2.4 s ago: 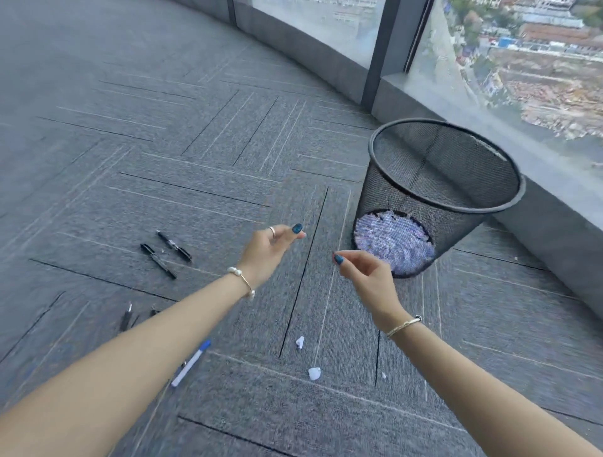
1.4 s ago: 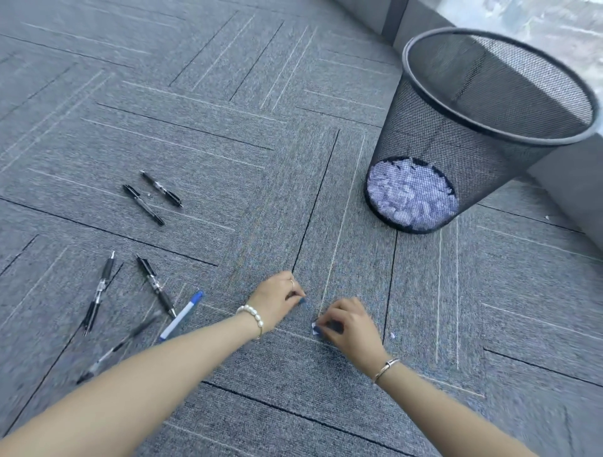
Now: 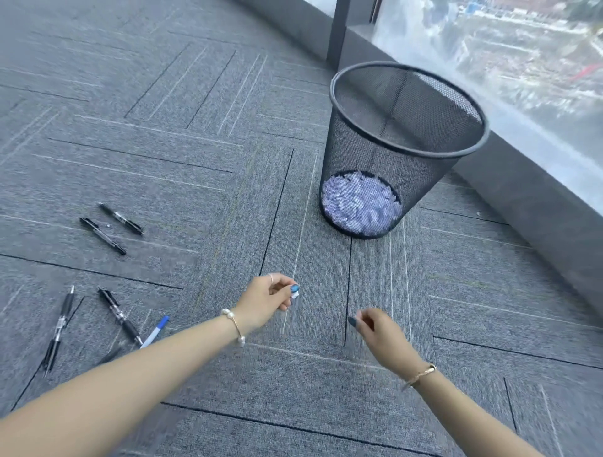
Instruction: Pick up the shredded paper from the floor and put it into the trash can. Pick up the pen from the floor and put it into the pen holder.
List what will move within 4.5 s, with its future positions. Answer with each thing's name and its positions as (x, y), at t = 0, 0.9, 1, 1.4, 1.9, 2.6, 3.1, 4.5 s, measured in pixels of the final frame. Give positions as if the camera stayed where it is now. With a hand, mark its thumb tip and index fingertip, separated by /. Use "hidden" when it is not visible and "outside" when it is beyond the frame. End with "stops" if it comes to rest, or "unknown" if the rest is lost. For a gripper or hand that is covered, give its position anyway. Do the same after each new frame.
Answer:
black click pen: (59, 328) (59, 328) (59, 328) (59, 328) (59, 328) (59, 328) (59, 328) (23, 350)
gray grip pen: (111, 355) (111, 355) (111, 355) (111, 355) (111, 355) (111, 355) (85, 334) (31, 349)
black click pen: (121, 317) (121, 317) (121, 317) (121, 317) (121, 317) (121, 317) (121, 317) (117, 297)
left hand: (292, 290)/(299, 287) (409, 109)/(413, 110) (410, 106)/(413, 104) (388, 70)/(391, 60) (162, 142)/(168, 136) (69, 328)/(65, 323) (87, 339)/(86, 339) (41, 323)/(48, 323)
right hand: (350, 320)/(353, 329) (418, 125)/(410, 120) (419, 123)/(411, 116) (415, 87)/(412, 82) (186, 137)/(189, 139) (113, 287)/(113, 286) (110, 302)/(106, 297) (114, 308)/(116, 299)

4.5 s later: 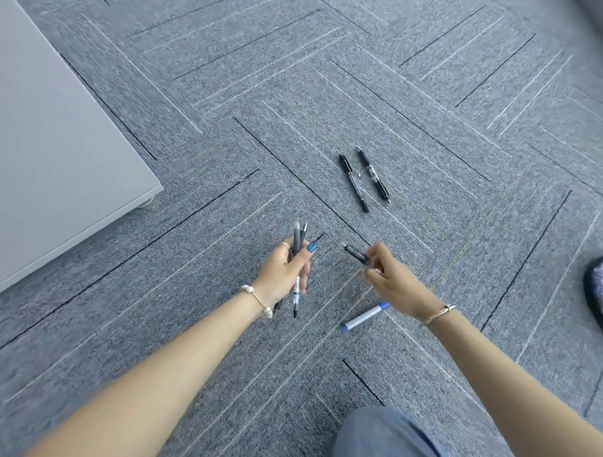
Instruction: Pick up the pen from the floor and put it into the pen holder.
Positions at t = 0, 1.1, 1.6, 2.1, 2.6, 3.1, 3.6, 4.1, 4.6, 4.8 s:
black click pen: (291, 264) (290, 186) (291, 184) (291, 183) (290, 186) hidden hidden hidden hidden hidden
gray grip pen: (297, 268) (295, 193) (296, 188) (295, 188) (294, 190) (306, 183) hidden hidden hidden hidden
black click pen: (363, 259) (360, 170) (378, 172) (373, 165) (367, 194) (364, 201) hidden hidden hidden hidden
blue and white pen: (366, 317) hidden hidden hidden (363, 181) (360, 180) hidden hidden hidden hidden
black capped pen: (353, 183) (350, 174) (382, 164) (378, 157) (363, 178) (359, 173) hidden hidden hidden hidden
black click pen: (373, 174) (373, 174) (373, 174) (364, 163) (355, 182) (348, 177) hidden hidden hidden hidden
left hand: (312, 250)/(313, 251) (309, 180)/(308, 182) (309, 176)/(306, 179) (308, 176)/(304, 181) (307, 175)/(302, 178) (326, 173)/(321, 176) unknown
right hand: (360, 269)/(360, 260) (348, 187)/(364, 179) (368, 167)/(368, 173) (363, 175)/(378, 178) (350, 185)/(344, 189) (341, 184)/(329, 183) unknown

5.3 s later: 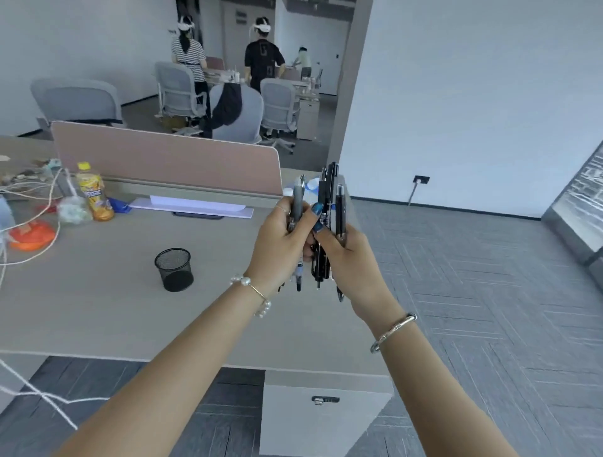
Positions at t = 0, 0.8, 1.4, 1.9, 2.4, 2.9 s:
black click pen: hidden hidden (149, 222) (143, 230) (153, 250) (157, 252)
gray grip pen: (298, 232) (166, 199) (151, 226) (146, 235) (151, 254) (156, 256)
black click pen: (340, 238) (194, 202) (194, 233) (203, 234) (195, 257) (182, 253)
black capped pen: (329, 217) (184, 189) (196, 225) (206, 229) (197, 246) (181, 246)
black click pen: (320, 226) (181, 196) (190, 230) (198, 232) (189, 251) (176, 245)
left hand: (316, 208)/(311, 215) (175, 185)/(174, 190) (158, 217)/(157, 225) (149, 224)/(155, 232) (161, 245)/(167, 246) (167, 249)/(166, 244)
right hand: (315, 224)/(311, 245) (176, 194)/(177, 206) (184, 230)/(182, 231) (192, 228)/(196, 227) (180, 251)/(185, 247) (169, 255)/(176, 241)

